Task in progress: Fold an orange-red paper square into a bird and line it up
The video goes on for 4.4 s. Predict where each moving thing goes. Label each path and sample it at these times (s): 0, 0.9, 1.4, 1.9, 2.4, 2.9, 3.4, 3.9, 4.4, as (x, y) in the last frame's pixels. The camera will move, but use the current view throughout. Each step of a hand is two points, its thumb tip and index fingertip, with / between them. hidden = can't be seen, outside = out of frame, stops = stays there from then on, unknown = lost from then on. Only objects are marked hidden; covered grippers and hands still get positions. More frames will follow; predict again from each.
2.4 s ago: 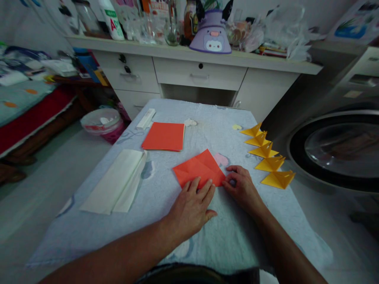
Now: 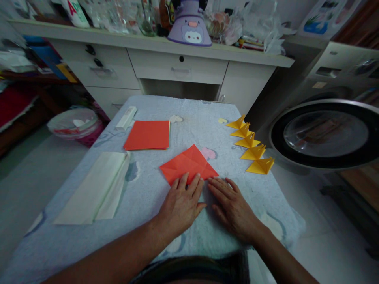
left hand: (205, 202)/(203, 180) (204, 202)/(203, 181) (205, 202)/(204, 181) (206, 202)/(203, 181) (206, 202)/(204, 180) (206, 205)/(202, 181) (201, 214)/(200, 182) (181, 216)/(186, 187) (174, 218)/(176, 190)
right hand: (215, 205)/(206, 186) (214, 203)/(207, 183) (225, 192)/(217, 183) (211, 198)/(201, 183) (216, 196)/(206, 181) (208, 197)/(203, 181) (205, 199)/(201, 181) (195, 204)/(194, 183) (206, 202)/(204, 182)

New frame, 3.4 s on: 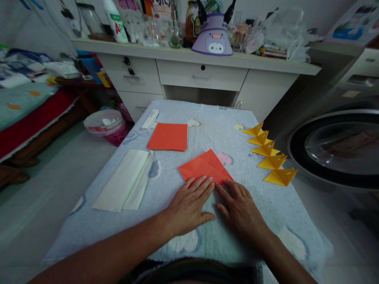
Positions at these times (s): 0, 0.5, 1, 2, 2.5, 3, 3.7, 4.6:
orange-red creased origami paper: (205, 170) (205, 171) (205, 170) (206, 171) (204, 171) (210, 163) (209, 164) (202, 171)
left hand: (216, 218)/(215, 186) (196, 217)/(201, 189) (189, 218)/(192, 191) (191, 176)/(197, 169) (188, 171)/(197, 170) (187, 180)/(202, 168) (196, 176)/(201, 177) (204, 193)/(206, 197)
right hand: (219, 203)/(216, 185) (210, 208)/(209, 186) (221, 207)/(219, 186) (231, 190)/(224, 184) (216, 186)/(206, 179) (231, 183)/(224, 174) (227, 181)/(224, 179) (226, 180)/(221, 180)

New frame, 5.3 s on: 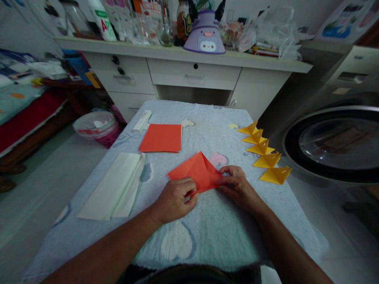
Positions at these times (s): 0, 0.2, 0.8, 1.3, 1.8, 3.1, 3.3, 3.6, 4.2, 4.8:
left hand: (194, 194)/(192, 200) (191, 194)/(189, 198) (193, 185)/(189, 190) (190, 183)/(189, 187) (189, 182)/(188, 184) (195, 199)/(201, 187) (201, 202)/(201, 186) (206, 211)/(201, 187) (209, 215)/(200, 186) (209, 215)/(207, 189)
right hand: (219, 185)/(215, 186) (219, 186)/(216, 186) (219, 188)/(219, 189) (220, 187)/(220, 190) (220, 186)/(221, 189) (221, 185)/(221, 188) (221, 186)/(221, 189) (221, 186)/(221, 189) (221, 186)/(221, 188) (225, 186)/(224, 186)

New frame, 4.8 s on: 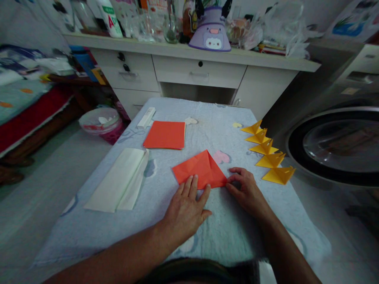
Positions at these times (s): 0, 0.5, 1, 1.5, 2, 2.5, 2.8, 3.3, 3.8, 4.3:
left hand: (210, 212)/(209, 186) (211, 212)/(208, 186) (210, 212)/(210, 188) (211, 215)/(213, 190) (212, 215)/(213, 190) (211, 214)/(212, 189) (211, 213)/(212, 190) (205, 212)/(212, 200) (209, 214)/(214, 208) (211, 211)/(215, 196)
right hand: (227, 184)/(226, 184) (226, 182)/(225, 185) (225, 182)/(225, 185) (223, 184)/(224, 185) (222, 182)/(224, 185) (223, 182)/(223, 185) (223, 184)/(223, 186) (224, 188)/(221, 183) stops

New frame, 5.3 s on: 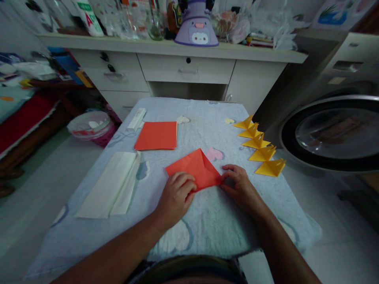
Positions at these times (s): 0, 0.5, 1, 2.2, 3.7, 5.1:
left hand: (193, 190)/(196, 192) (197, 195)/(199, 199) (197, 197)/(200, 199) (190, 183)/(191, 172) (188, 181)/(194, 174) (207, 212)/(206, 185)
right hand: (223, 185)/(221, 182) (223, 184)/(220, 179) (231, 180)/(229, 169) (219, 179)/(217, 181) stops

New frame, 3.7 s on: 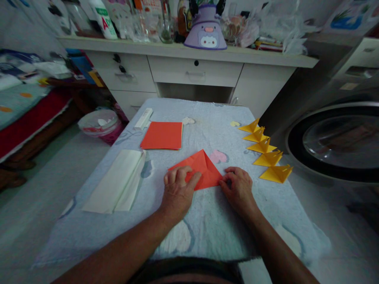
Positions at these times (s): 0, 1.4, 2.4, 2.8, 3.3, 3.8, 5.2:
left hand: (191, 182)/(198, 175) (209, 214)/(209, 187) (204, 213)/(208, 187) (205, 213)/(209, 188) (203, 211)/(207, 187) (204, 211)/(208, 187) (188, 219)/(192, 193)
right hand: (221, 181)/(221, 183) (223, 181)/(222, 183) (223, 180)/(223, 182) (231, 178)/(228, 175) (219, 203)/(208, 190) (215, 210)/(211, 189) (210, 201)/(203, 189)

